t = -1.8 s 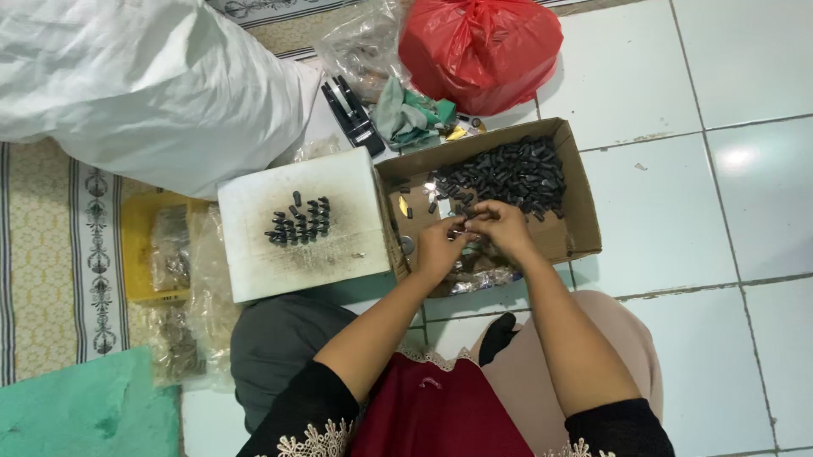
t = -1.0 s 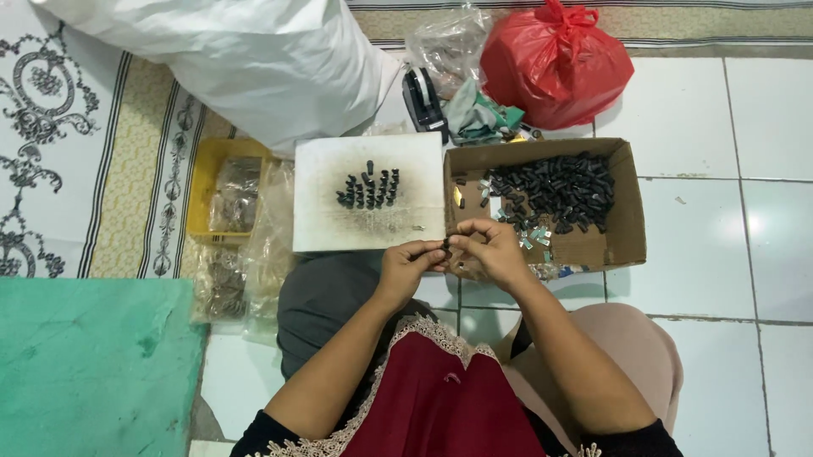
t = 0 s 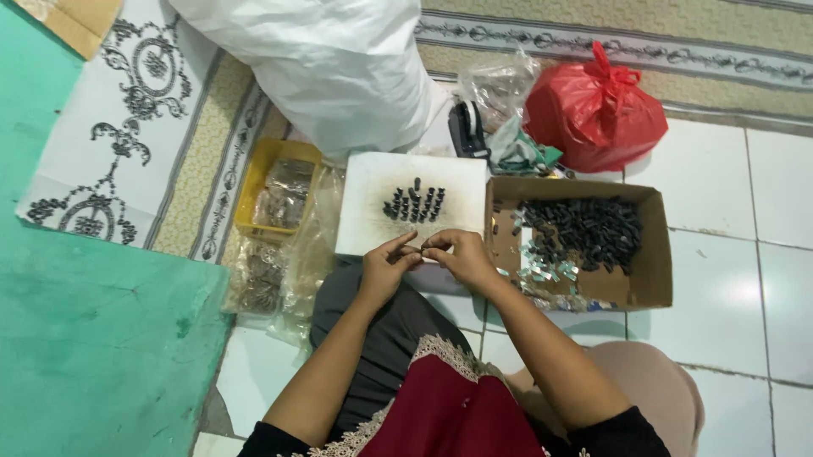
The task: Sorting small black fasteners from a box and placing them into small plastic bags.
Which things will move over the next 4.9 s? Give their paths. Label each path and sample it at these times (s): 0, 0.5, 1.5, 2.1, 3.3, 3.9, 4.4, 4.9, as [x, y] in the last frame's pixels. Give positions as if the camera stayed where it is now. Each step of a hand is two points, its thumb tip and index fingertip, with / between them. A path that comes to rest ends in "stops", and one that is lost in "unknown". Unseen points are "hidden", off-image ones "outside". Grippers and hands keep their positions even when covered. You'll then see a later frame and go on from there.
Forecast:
small black fastener: [420, 250] [389, 195] [397, 184] hidden hidden hidden hidden hidden
small black fastener: hidden hidden hidden hidden [514, 252] [470, 266] stops
left hand: [419, 255]/[414, 233] [381, 225]/[361, 199] [382, 227]/[367, 199] [447, 247]/[450, 227] [514, 261]/[508, 247] [465, 274]/[465, 266] stops
right hand: [425, 251]/[425, 243] [393, 192]/[394, 188] [399, 185]/[401, 181] [564, 255]/[564, 250] [518, 258]/[519, 246] [474, 271]/[474, 265] [469, 265]/[471, 262] [471, 271]/[468, 267]

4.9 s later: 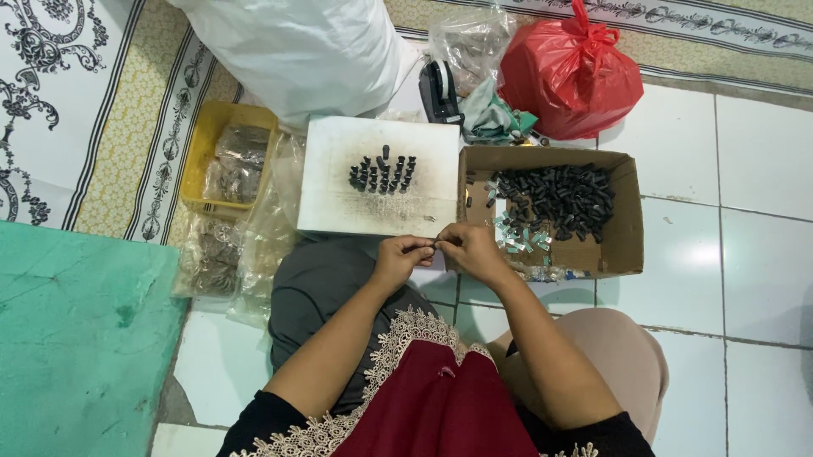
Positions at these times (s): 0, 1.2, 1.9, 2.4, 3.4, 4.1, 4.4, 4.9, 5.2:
small black fastener: [434, 242] [354, 154] [349, 163] [354, 159] hidden hidden hidden hidden hidden
small black fastener: hidden hidden hidden hidden hidden [516, 226] [501, 222] [456, 232] [429, 232]
left hand: [431, 250]/[432, 243] [337, 171]/[325, 149] [339, 167]/[327, 148] [341, 168]/[328, 150] [504, 236]/[508, 222] [498, 247]/[510, 231] [488, 237]/[500, 212] [448, 236]/[446, 231] [424, 237]/[427, 231]
right hand: [442, 247]/[438, 242] [361, 154]/[361, 149] [353, 155]/[356, 157] [358, 155]/[358, 150] [519, 224]/[513, 220] [515, 231]/[516, 223] [498, 227]/[500, 217] [456, 236]/[459, 227] [433, 233]/[434, 228]

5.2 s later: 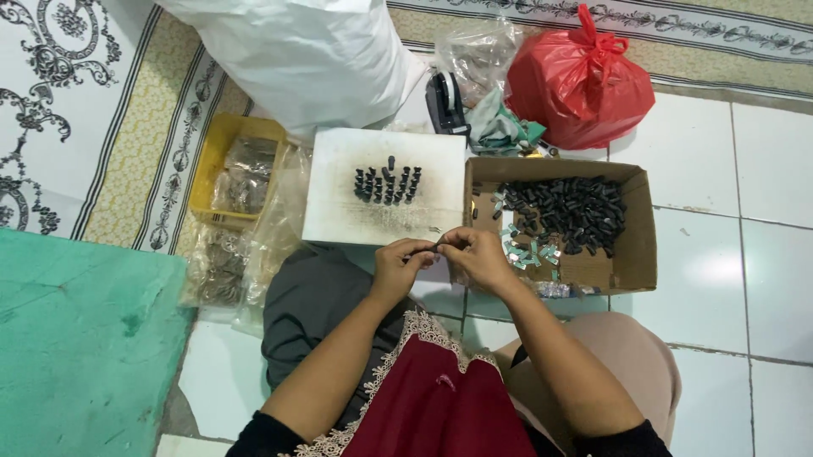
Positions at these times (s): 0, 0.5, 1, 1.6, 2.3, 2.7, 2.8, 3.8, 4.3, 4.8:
small black fastener: [434, 248] [429, 236] [426, 240] [416, 228] [366, 163] [358, 167] [357, 169] stops
left hand: [430, 252]/[433, 246] [424, 244]/[425, 234] [422, 245]/[423, 236] [413, 234]/[413, 228] [323, 175]/[325, 154] [332, 173]/[328, 154] [333, 172]/[329, 155] [358, 188]/[354, 166] [508, 263]/[514, 256] [495, 265]/[496, 258]
right hand: [439, 248]/[441, 243] [439, 233]/[438, 230] [434, 239]/[432, 236] [420, 226]/[423, 219] [372, 160]/[377, 156] [364, 165]/[365, 162] [365, 165]/[366, 164] [513, 209]/[519, 203] [532, 245]/[531, 239] [528, 245]/[527, 236]

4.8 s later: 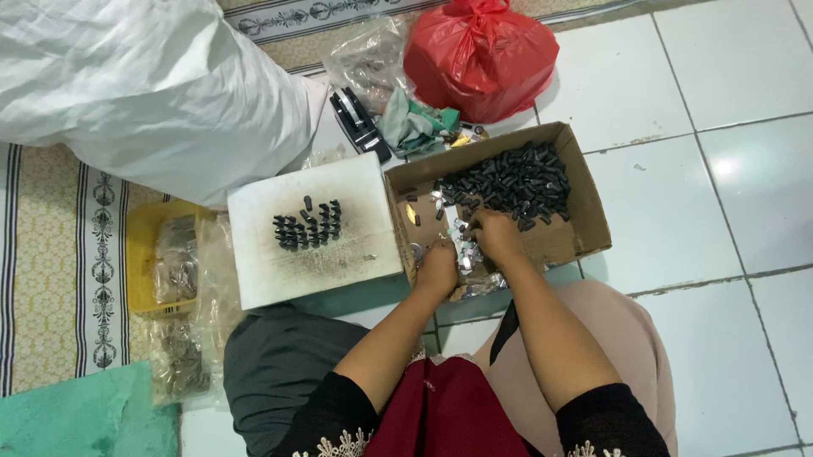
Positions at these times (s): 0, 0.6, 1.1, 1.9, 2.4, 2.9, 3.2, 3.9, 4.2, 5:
small black fastener: [469, 230] [460, 229] [457, 236] [370, 266] [349, 273] [359, 268] [359, 267] [351, 231] stops
left hand: [448, 262]/[449, 255] [462, 249]/[457, 224] [459, 244]/[452, 241] [362, 286]/[357, 275] [351, 279]/[350, 269] [357, 280]/[355, 270] [355, 278]/[353, 270] [344, 263]/[337, 254] [341, 266]/[338, 260] [232, 291]/[205, 286]
right hand: [478, 231]/[475, 221] [461, 239]/[464, 224] [459, 234]/[462, 232] [364, 271]/[370, 266] [336, 278]/[337, 276] [353, 279]/[351, 272] [354, 277]/[353, 268] [350, 235]/[354, 226] [347, 237]/[348, 225] [251, 294]/[235, 281]

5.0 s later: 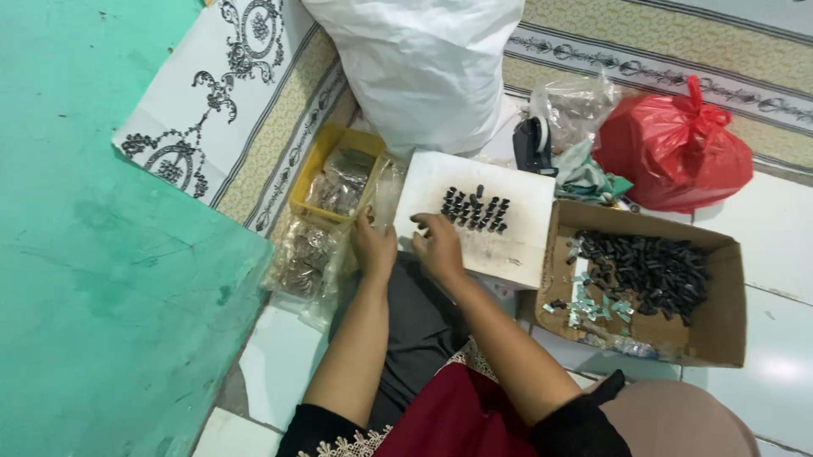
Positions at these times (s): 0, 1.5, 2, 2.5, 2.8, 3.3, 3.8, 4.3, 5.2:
small clear plastic bag: [384, 203] [459, 292] [497, 291] [520, 300] [530, 311] [520, 314] [520, 313] [522, 297] [472, 238]
left hand: [387, 226]/[369, 209] [453, 266]/[452, 260] [535, 320]/[512, 308] [505, 288]/[497, 280] [536, 322]/[526, 302] [504, 299]/[500, 281] [513, 310]/[510, 291] [508, 299]/[515, 305] [433, 224]/[445, 215]
right hand: [415, 235]/[413, 218] [465, 295]/[465, 290] [530, 305]/[533, 302] [539, 304]/[540, 283] [539, 308]/[546, 277] [538, 321]/[536, 283] [530, 316]/[533, 277] [537, 299]/[536, 293] [515, 248]/[529, 219]

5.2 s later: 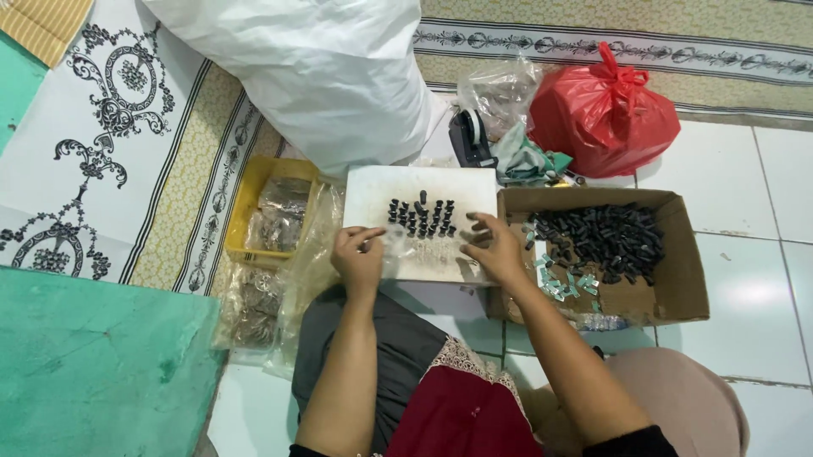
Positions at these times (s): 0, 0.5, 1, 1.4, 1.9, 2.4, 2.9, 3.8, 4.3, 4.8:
small clear plastic bag: [417, 250] [419, 250] [432, 248] [434, 244] [419, 252] [414, 246] [401, 242] [409, 238] [408, 244] [407, 245]
bunch of black fasteners: [445, 216] [445, 216] [450, 218] [451, 205] [426, 239] [410, 240] [396, 235] hidden hidden hidden
bunch of black fasteners: [423, 222] [423, 222] [423, 222] [423, 222] [423, 222] [423, 222] [424, 215] [441, 211] [424, 216] [416, 225]
left hand: [374, 244]/[383, 233] [407, 242]/[412, 228] [428, 252]/[421, 227] [432, 256]/[423, 224] [427, 248]/[417, 219] [396, 238]/[404, 217] [381, 235]/[388, 222] [409, 230]/[393, 202] stops
right hand: [461, 251]/[470, 218] [447, 240]/[443, 202] [451, 228]/[449, 218] [449, 211]/[453, 196] [431, 244]/[419, 234] [433, 208]/[431, 193] [422, 232]/[421, 206] [426, 220]/[429, 207] [416, 228]/[413, 207] [420, 231]/[411, 219]

